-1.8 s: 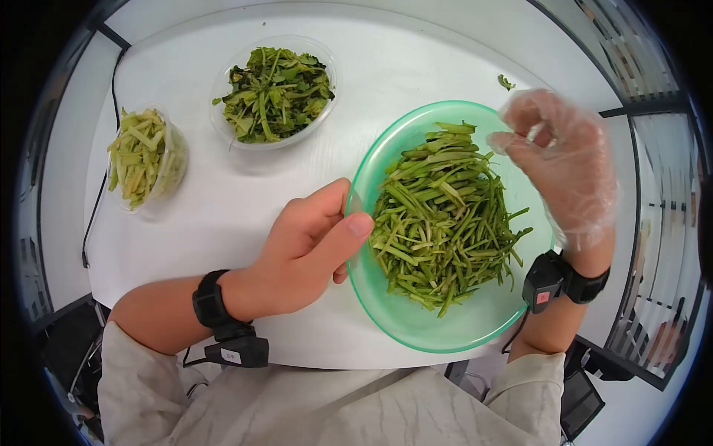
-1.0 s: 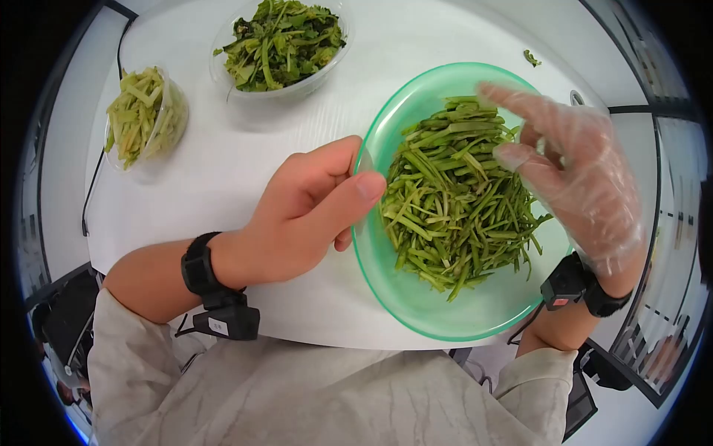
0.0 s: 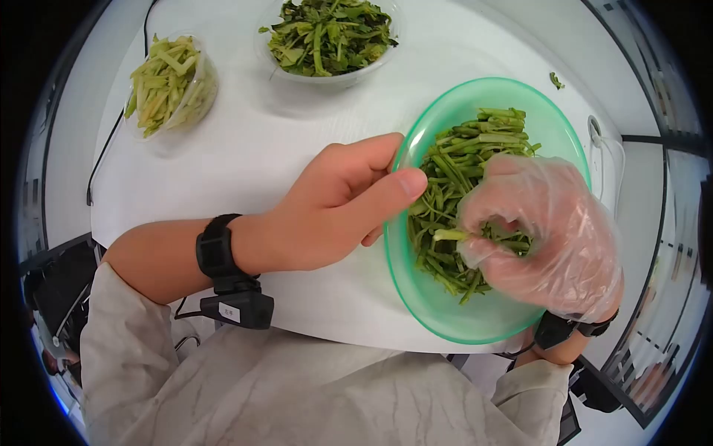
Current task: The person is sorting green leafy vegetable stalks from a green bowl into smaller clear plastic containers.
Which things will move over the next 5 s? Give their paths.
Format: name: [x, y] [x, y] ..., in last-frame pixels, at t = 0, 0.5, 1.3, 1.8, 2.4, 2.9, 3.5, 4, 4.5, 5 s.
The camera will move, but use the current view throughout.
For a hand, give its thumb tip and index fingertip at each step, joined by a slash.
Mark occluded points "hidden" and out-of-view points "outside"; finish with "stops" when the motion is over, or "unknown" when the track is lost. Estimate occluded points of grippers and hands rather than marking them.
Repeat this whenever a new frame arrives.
green plastic bowl: [488, 211] [486, 212] [461, 247] [455, 265] [469, 266] [490, 222] [495, 205] [496, 204] [493, 205] [465, 230]
short pale green stalk: [452, 235] [470, 173] [148, 100] [163, 102] [162, 102] hidden hidden hidden hidden hidden
long pale green stalk: hidden hidden hidden hidden hidden hidden [515, 167] [517, 154] [523, 155] [145, 61]
left hand: [420, 176]/[420, 196] [421, 182]/[430, 194] [423, 189]/[412, 187] [414, 206]/[421, 182] [426, 201]/[420, 198] [427, 168]/[417, 198] [420, 176]/[422, 196] [419, 181]/[416, 201] [427, 178]/[426, 196] [429, 185]/[412, 194]
right hand: [489, 241]/[489, 227] [495, 205]/[494, 176] [151, 77]/[149, 71] [180, 75]/[169, 79] [210, 78]/[196, 75] [513, 257]/[520, 238] [548, 179]/[551, 168] [558, 169]/[563, 154] [570, 153]/[564, 141] [161, 19]/[178, 5]

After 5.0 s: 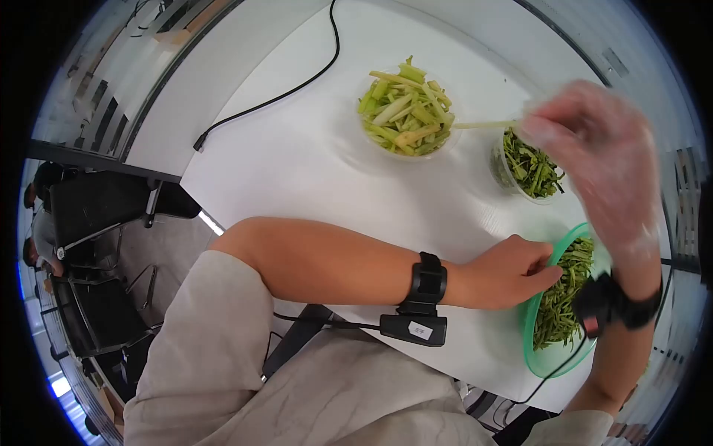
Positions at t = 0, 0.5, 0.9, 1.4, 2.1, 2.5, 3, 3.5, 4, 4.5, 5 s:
long pale green stalk: [488, 125] [431, 99] [432, 103] hidden hidden hidden hidden hidden hidden hidden hidden
thin green stalk: hidden hidden hidden hidden hidden hidden hidden hidden [589, 283] [595, 233] [591, 237]
left hand: [555, 275]/[537, 276] [557, 274]/[536, 277] [557, 275]/[534, 277] [552, 273]/[531, 275] [553, 261]/[532, 273] stops
right hand: [536, 130]/[544, 131] [461, 111]/[459, 104] [463, 122]/[466, 114] [608, 210]/[602, 196] [558, 315]/[569, 306] [587, 313]/[586, 306] [588, 306]/[593, 289] [579, 304]/[583, 292] [602, 293]/[602, 292] [604, 246]/[609, 248] [599, 253]/[601, 239]

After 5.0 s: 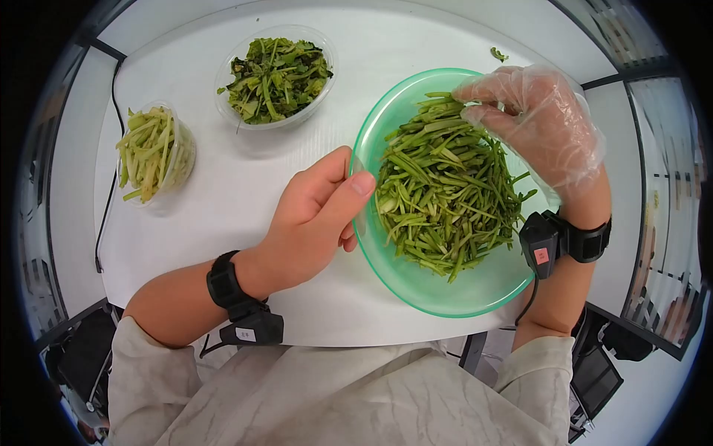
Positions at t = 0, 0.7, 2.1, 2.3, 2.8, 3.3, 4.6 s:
right hand: [480, 108]/[470, 88] [484, 127]/[465, 98] [498, 189]/[498, 178] [497, 141]/[499, 135] [485, 123]/[466, 101] [500, 173]/[493, 149] [497, 166]/[501, 153]

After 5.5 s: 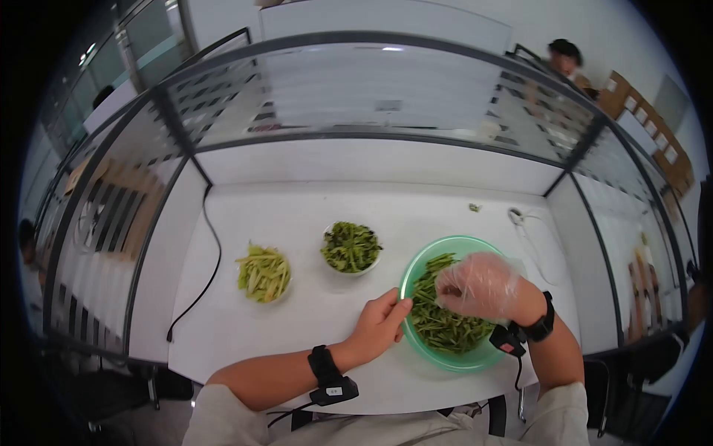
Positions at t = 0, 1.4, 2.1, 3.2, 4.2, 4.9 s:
green stalk piece: hidden [451, 299] [450, 255] hidden hidden hidden
left hand: [409, 300]/[407, 314] [406, 292]/[411, 308] [407, 294]/[410, 311] [396, 288]/[406, 309] outside [349, 285]/[329, 255]
right hand: [445, 299]/[453, 295] [464, 306]/[464, 302] [459, 259]/[460, 256] [495, 285]/[490, 272] [507, 299]/[495, 269] [509, 293]/[502, 276]

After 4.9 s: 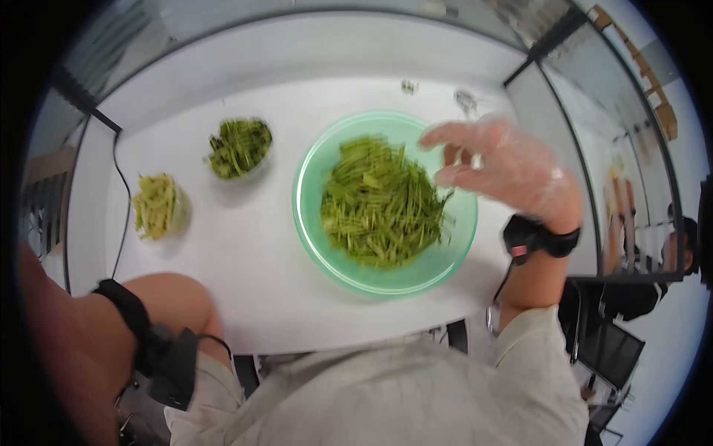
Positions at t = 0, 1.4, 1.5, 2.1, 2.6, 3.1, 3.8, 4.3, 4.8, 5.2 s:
green plastic bowl: [385, 203] [385, 203] [385, 203] [385, 203] [381, 189] [382, 191] [383, 189] [365, 187] [385, 197] [387, 197]
green stalk piece: hidden hidden hidden hidden hidden hidden [347, 203] [336, 204] [371, 149] [363, 121]
left hand: [104, 202]/[86, 164] [342, 288]/[350, 268] [341, 285]/[348, 268] [400, 367]/[384, 352] [412, 288]/[440, 284] [411, 289]/[435, 294] [414, 290]/[425, 304] [406, 284]/[422, 303] [410, 300]/[429, 318] [411, 298]/[428, 322]
right hand: [457, 173]/[444, 147] [390, 122]/[399, 110] [389, 116]/[398, 104] [392, 218]/[392, 199] [399, 140]/[406, 133] [391, 130]/[393, 123] [354, 203]/[341, 191] [352, 194]/[338, 190] [388, 137]/[381, 135] [379, 117]/[383, 111]

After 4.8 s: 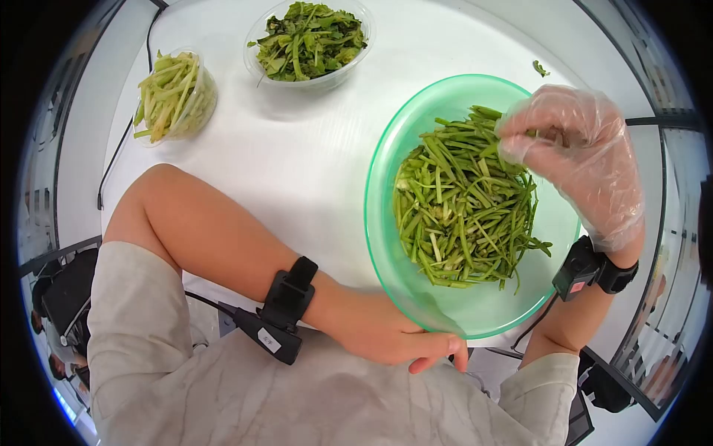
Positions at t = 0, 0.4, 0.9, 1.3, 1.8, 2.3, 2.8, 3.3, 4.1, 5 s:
green stalk piece: [497, 146] [498, 104] [499, 111] [499, 111] [499, 111] hidden hidden hidden hidden hidden
green stalk piece: hidden hidden hidden hidden [511, 204] [508, 114] [500, 112] stops
right hand: [525, 144]/[520, 138] [522, 112]/[528, 107] [540, 182]/[532, 158] [488, 253]/[496, 231] [523, 228]/[531, 211] [533, 124]/[538, 102] [544, 140]/[540, 115] [496, 230]/[494, 213] [525, 210]/[527, 195] [538, 170]/[538, 157]

